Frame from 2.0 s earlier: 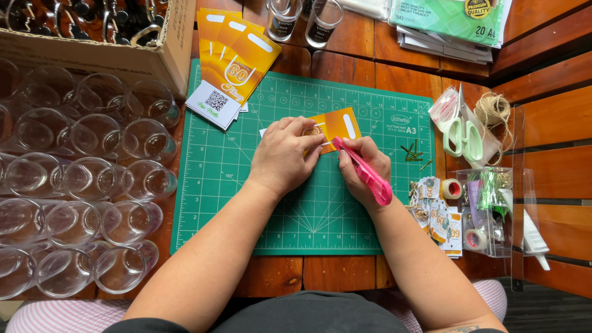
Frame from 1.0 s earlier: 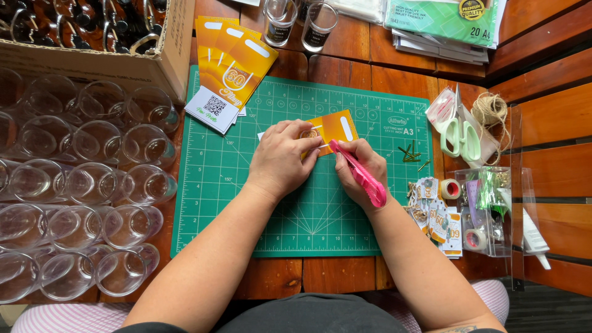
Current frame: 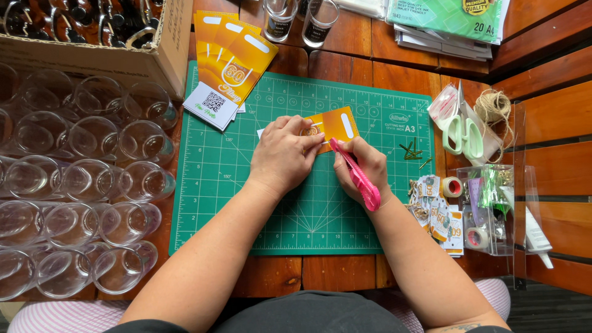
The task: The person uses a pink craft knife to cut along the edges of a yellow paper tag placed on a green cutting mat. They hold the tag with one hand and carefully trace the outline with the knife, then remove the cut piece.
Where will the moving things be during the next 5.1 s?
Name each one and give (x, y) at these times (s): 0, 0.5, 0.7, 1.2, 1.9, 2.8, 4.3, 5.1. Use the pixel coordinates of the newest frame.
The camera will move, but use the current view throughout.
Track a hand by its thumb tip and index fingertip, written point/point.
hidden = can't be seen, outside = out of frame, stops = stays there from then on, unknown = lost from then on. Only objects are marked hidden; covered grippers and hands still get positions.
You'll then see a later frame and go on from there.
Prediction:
pink craft knife: (357, 173) (357, 174) (358, 174) (359, 174) (362, 173) (360, 173) (373, 155) (377, 154)
left hand: (322, 145)/(323, 139) (322, 145)/(323, 139) (322, 146)/(323, 139) (322, 146)/(322, 140) (322, 147)/(323, 140) (321, 147)/(323, 139) (317, 147)/(315, 133) (307, 142)/(310, 140)
right hand: (338, 153)/(342, 151) (339, 154)/(341, 151) (340, 154)/(342, 151) (339, 153)/(342, 149) (340, 152)/(342, 147) (338, 152)/(342, 149) (351, 133)/(350, 122) (356, 131)/(356, 118)

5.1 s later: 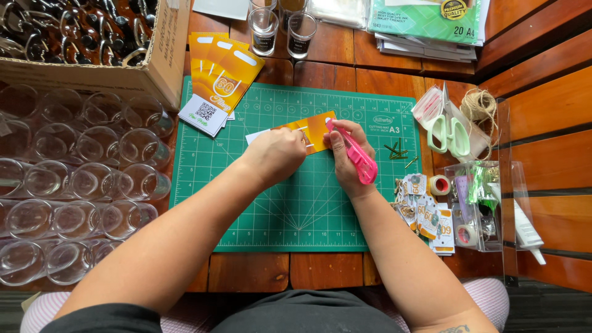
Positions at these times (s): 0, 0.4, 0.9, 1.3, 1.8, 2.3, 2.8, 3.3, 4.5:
pink craft knife: (353, 153) (355, 153) (344, 157) (341, 155) (346, 153) (374, 148) (374, 144) (345, 140) (332, 153)
left hand: (293, 146)/(296, 144) (295, 145)/(298, 144) (307, 146)/(298, 147) (305, 146)/(297, 145) (288, 149)/(297, 141) (298, 148)/(301, 141) (294, 143)/(294, 139) (298, 142)/(302, 126) (299, 145)/(303, 128)
right hand: (332, 132)/(332, 120) (333, 131)/(333, 121) (323, 140)/(327, 140) (319, 142)/(328, 138) (323, 140)/(333, 136) (359, 130)/(358, 119) (361, 128)/(358, 117) (323, 125)/(323, 112) (315, 136)/(318, 130)

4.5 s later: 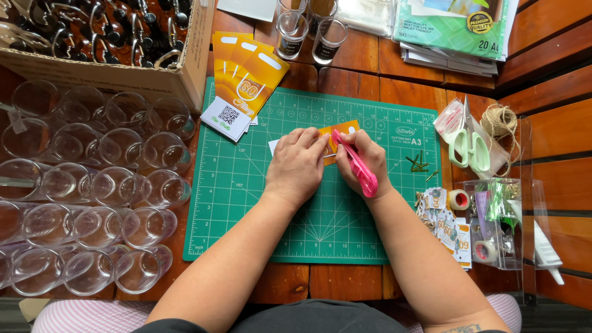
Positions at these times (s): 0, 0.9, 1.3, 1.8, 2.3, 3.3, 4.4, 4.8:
pink craft knife: (357, 165) (356, 166) (375, 156) (374, 149) (376, 149) (366, 149) (365, 156) (370, 153)
left hand: (323, 154)/(327, 136) (322, 154)/(327, 137) (323, 153)/(323, 129) (327, 160)/(327, 152) (337, 156)/(333, 154) (308, 125)/(307, 127) (324, 142)/(318, 146) (323, 147)/(319, 146)
right hand: (340, 146)/(343, 141) (340, 147)/(344, 144) (355, 137)/(355, 130) (357, 131)/(357, 123) (360, 130)/(359, 123) (344, 136)/(352, 134) (350, 142)/(349, 130) (354, 136)/(351, 123)

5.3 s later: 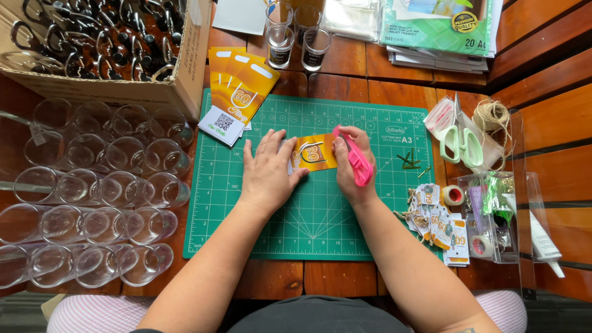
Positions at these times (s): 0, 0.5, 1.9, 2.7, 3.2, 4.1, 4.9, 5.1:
pink craft knife: (355, 157) (352, 123) (357, 165) (352, 156) (344, 160) (342, 163) (359, 159) (385, 148)
yellow paper tag: (307, 154) (307, 153) (320, 167) (324, 146) (325, 147) (327, 147) stops
left hand: (307, 171)/(294, 139) (320, 191)/(303, 167) (317, 204)/(289, 187) (310, 147)/(308, 134) (311, 145)/(308, 127) (311, 145)/(310, 127) (310, 145)/(309, 128) (313, 148)/(309, 126)
right hand: (340, 140)/(338, 129) (335, 108)/(334, 102) (339, 146)/(339, 134) (332, 143)/(336, 130) (324, 148)/(325, 136) (322, 149)/(324, 141) (338, 145)/(337, 139) (375, 132)/(370, 125)

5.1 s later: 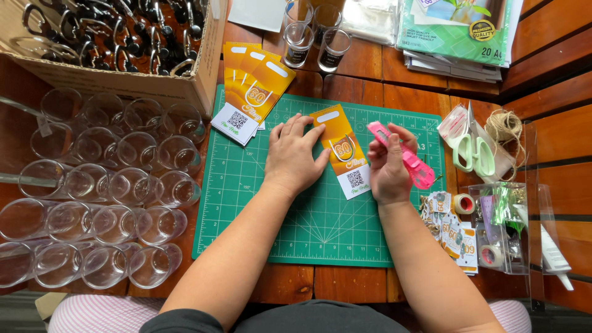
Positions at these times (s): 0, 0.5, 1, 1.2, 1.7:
pink craft knife: (401, 154) (371, 155) (405, 171) (429, 168) (400, 209)
U-shaped white paper cutout: (345, 157) (345, 156) (360, 169) (393, 149) (408, 151)
left hand: (327, 151)/(323, 128) (329, 153)/(325, 130) (329, 153)/(326, 129) (324, 142)/(314, 111) (334, 138)/(317, 110)
right hand: (392, 137)/(388, 130) (351, 150)/(362, 141) (365, 165)/(387, 154) (395, 154)/(417, 149) (379, 187)/(390, 189)

